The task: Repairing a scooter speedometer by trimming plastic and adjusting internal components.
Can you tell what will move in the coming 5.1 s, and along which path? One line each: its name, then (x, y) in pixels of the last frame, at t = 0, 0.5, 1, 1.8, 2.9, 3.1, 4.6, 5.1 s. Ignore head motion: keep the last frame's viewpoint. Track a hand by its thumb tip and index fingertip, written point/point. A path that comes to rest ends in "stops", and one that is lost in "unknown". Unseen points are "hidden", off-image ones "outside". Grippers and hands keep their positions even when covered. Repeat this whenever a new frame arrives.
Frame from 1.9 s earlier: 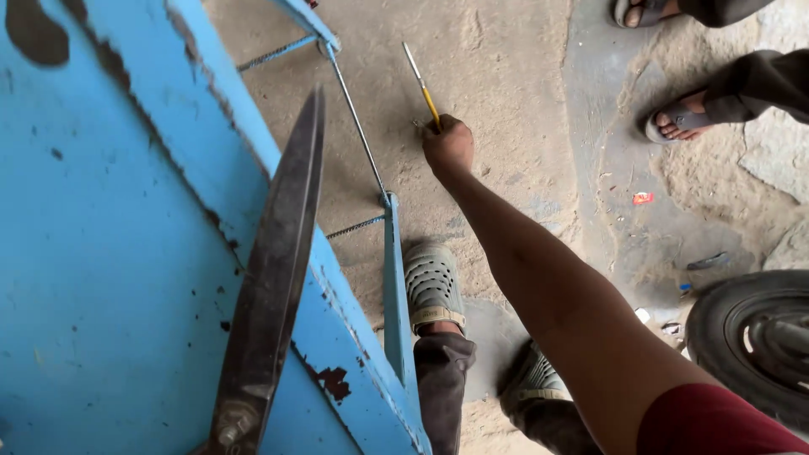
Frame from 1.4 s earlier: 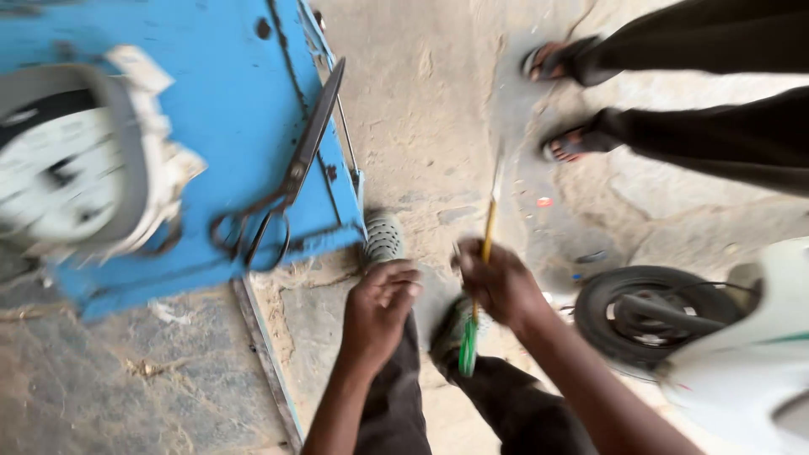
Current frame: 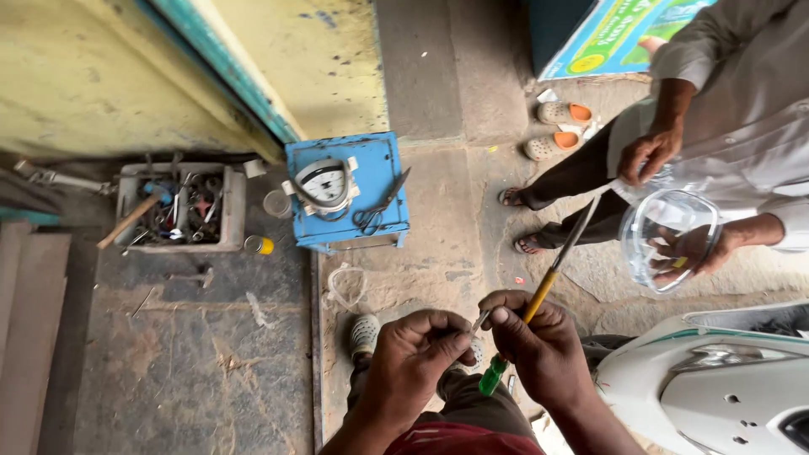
yellow screwdriver with green handle: (541, 293) (444, 327) (434, 337) (479, 353) (478, 359) (479, 357) (373, 307) (357, 195)
small clear plastic strip: (480, 321) (446, 327) (444, 336) (458, 335) (459, 335) (459, 333) (323, 342) (306, 270)
left hand: (466, 337)/(472, 333) (438, 345)/(447, 335) (435, 344)/(448, 341) (447, 342)/(459, 340) (444, 336)/(465, 340) (442, 337)/(463, 338) (322, 349)/(326, 331) (299, 264)/(309, 265)
right hand: (497, 311)/(482, 312) (457, 317)/(442, 310) (452, 321)/(435, 316) (472, 323)/(452, 315) (476, 322)/(465, 319) (477, 319)/(464, 316) (414, 313)/(409, 316) (398, 224)/(401, 233)

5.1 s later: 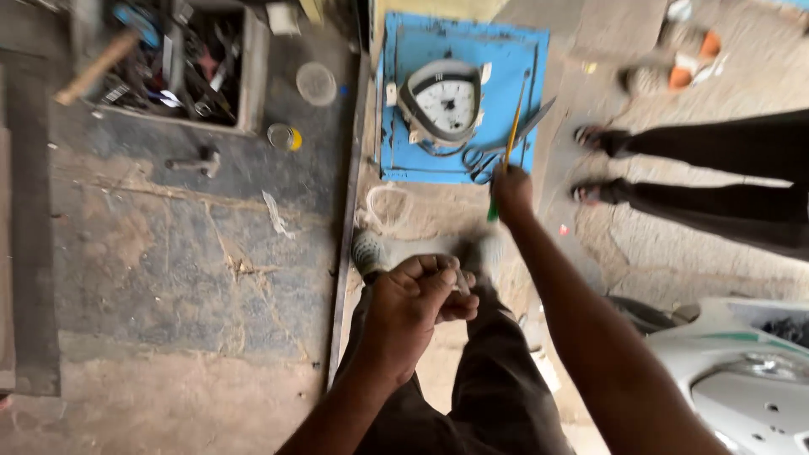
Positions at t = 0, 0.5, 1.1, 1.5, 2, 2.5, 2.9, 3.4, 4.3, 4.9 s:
yellow screwdriver with green handle: (511, 144) (505, 88) stops
large metal scissors: (508, 144) (512, 151) (532, 131) stops
small clear plastic strip: (460, 282) (452, 201) (462, 172) (452, 141) (453, 135) (452, 133) (454, 133) (481, 154) (484, 161) (484, 162)
left hand: (451, 271)/(461, 270) (454, 208)/(454, 193) (457, 178)/(454, 174) (453, 148)/(450, 146) (452, 144)/(450, 137) (450, 144)/(448, 135) (452, 144)/(452, 140) (471, 156)/(472, 158) (477, 166)/(475, 160) (480, 170)/(476, 161)
right hand: (496, 166)/(494, 177) (510, 138)/(514, 141) (503, 196)/(499, 194) (500, 161)/(500, 155) (506, 162)/(505, 158) (508, 165)/(506, 161) (508, 164)/(507, 160) (494, 154)/(491, 150) (500, 162)/(490, 157) (499, 159)/(490, 155)

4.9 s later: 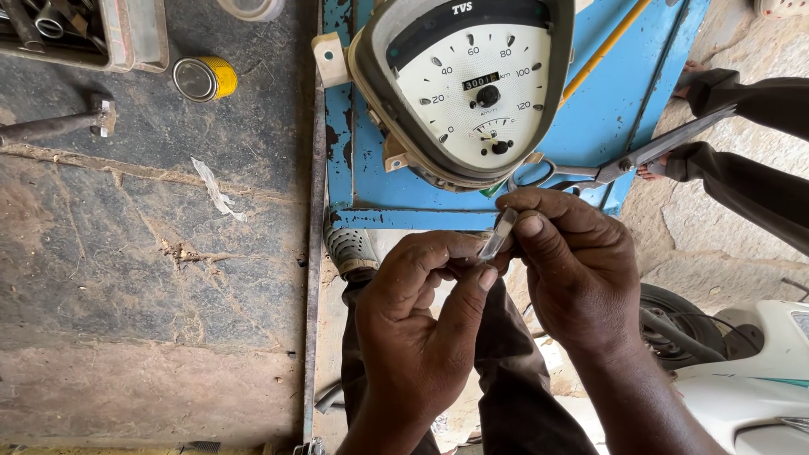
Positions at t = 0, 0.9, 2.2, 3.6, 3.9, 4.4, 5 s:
small clear plastic strip: (498, 235) (507, 255) (495, 144) (483, 117) (486, 119) (484, 115) (482, 112)
left hand: (487, 272)/(479, 249) (495, 290)/(492, 260) (493, 165)/(486, 149) (485, 137)/(471, 117) (482, 139)/(472, 123) (473, 137)/(467, 122) (474, 135)/(470, 117)
right hand: (531, 222)/(511, 203) (526, 248)/(510, 238) (616, 161)/(598, 139) (595, 178)/(579, 174) (594, 180)/(577, 176) (593, 183)/(577, 177) (588, 186)/(573, 179)

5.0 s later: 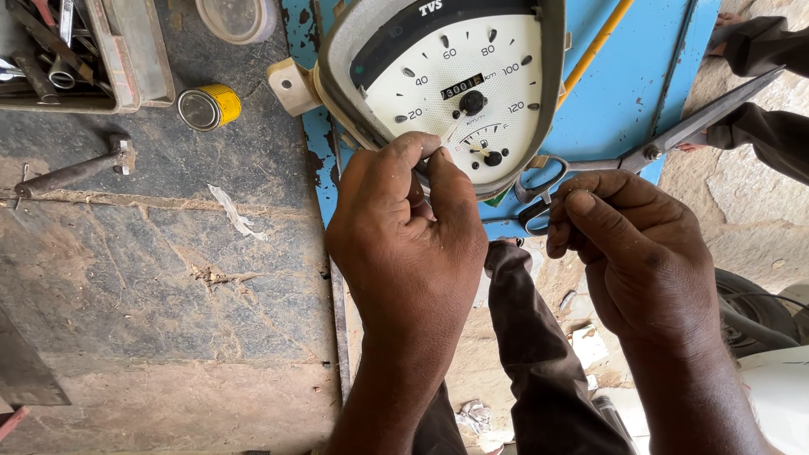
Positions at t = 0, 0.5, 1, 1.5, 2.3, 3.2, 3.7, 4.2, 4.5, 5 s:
large metal scissors: (650, 152) (650, 152) (650, 152) (650, 152) (658, 142) outside hidden hidden hidden hidden
small clear plastic strip: (447, 136) (443, 136) (496, 181) (503, 288) (474, 349) outside hidden hidden hidden hidden
left hand: (442, 160)/(435, 143) (438, 159)/(432, 142) (476, 202)/(478, 206) (503, 307)/(507, 306) (466, 364)/(472, 315) outside/(565, 435) unknown
right hand: (582, 197)/(566, 191) (582, 200)/(566, 195) (572, 231)/(555, 223) (532, 276)/(518, 272) (573, 140)/(607, 150) outside/(603, 434) outside unknown

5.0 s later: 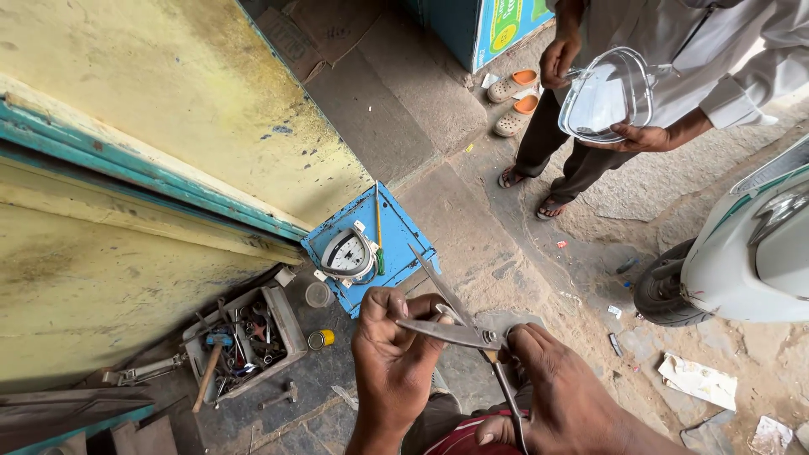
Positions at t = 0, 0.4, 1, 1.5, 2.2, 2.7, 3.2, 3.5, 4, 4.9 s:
large metal scissors: (487, 337) (485, 338) (486, 340) (486, 284) (483, 333) (477, 333) (483, 340) (485, 344) (488, 349) (482, 346)
small clear plastic strip: (446, 311) (438, 314) (440, 313) (470, 329) (438, 315) (435, 311) (442, 320) (444, 321) (436, 313) (445, 326)
left hand: (446, 322)/(412, 311) (438, 320)/(405, 315) (444, 321)/(410, 311) (459, 347)/(465, 344) (438, 320)/(439, 309) (440, 323)/(418, 307) (443, 330)/(413, 332) (445, 331)/(414, 336) (438, 329)/(409, 321) (446, 333)/(417, 318)
right hand: (479, 446)/(508, 355) (477, 435)/(513, 360) (480, 431)/(516, 353) (492, 365)/(490, 366) (488, 407)/(515, 357) (485, 418)/(508, 355) (484, 423)/(515, 370) (487, 416)/(514, 374) (499, 391)/(523, 385) (481, 429)/(509, 374)

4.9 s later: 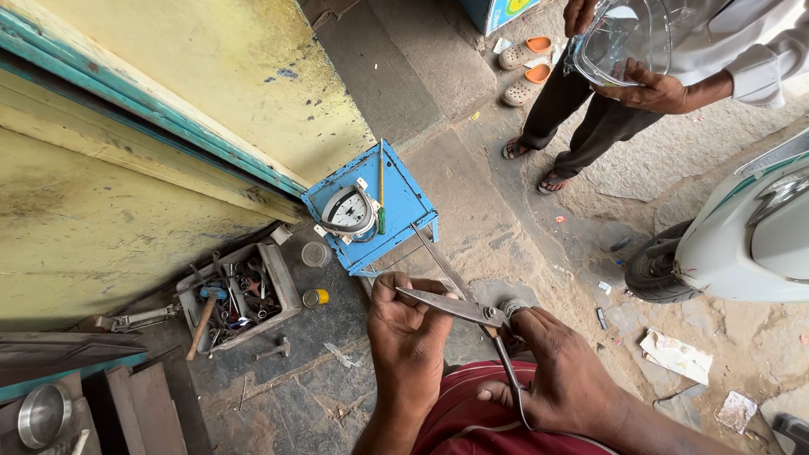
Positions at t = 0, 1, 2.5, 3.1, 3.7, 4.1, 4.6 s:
large metal scissors: (489, 315) (491, 317) (504, 310) (496, 303) (498, 299) (496, 299) (491, 306)
small clear plastic strip: (450, 293) (453, 292) (438, 283) (430, 272) (438, 262) (442, 264) (446, 279)
left hand: (451, 300)/(420, 284) (458, 309)/(433, 302) (437, 289)/(431, 273) (430, 279)/(428, 259) (436, 276)/(440, 266) (433, 271)/(443, 268) (449, 292)/(451, 278)
right hand: (480, 396)/(510, 343) (486, 387)/(519, 345) (502, 389)/(522, 341) (496, 391)/(517, 342) (502, 379)/(514, 352) (490, 384)/(514, 332) (486, 395)/(515, 327)

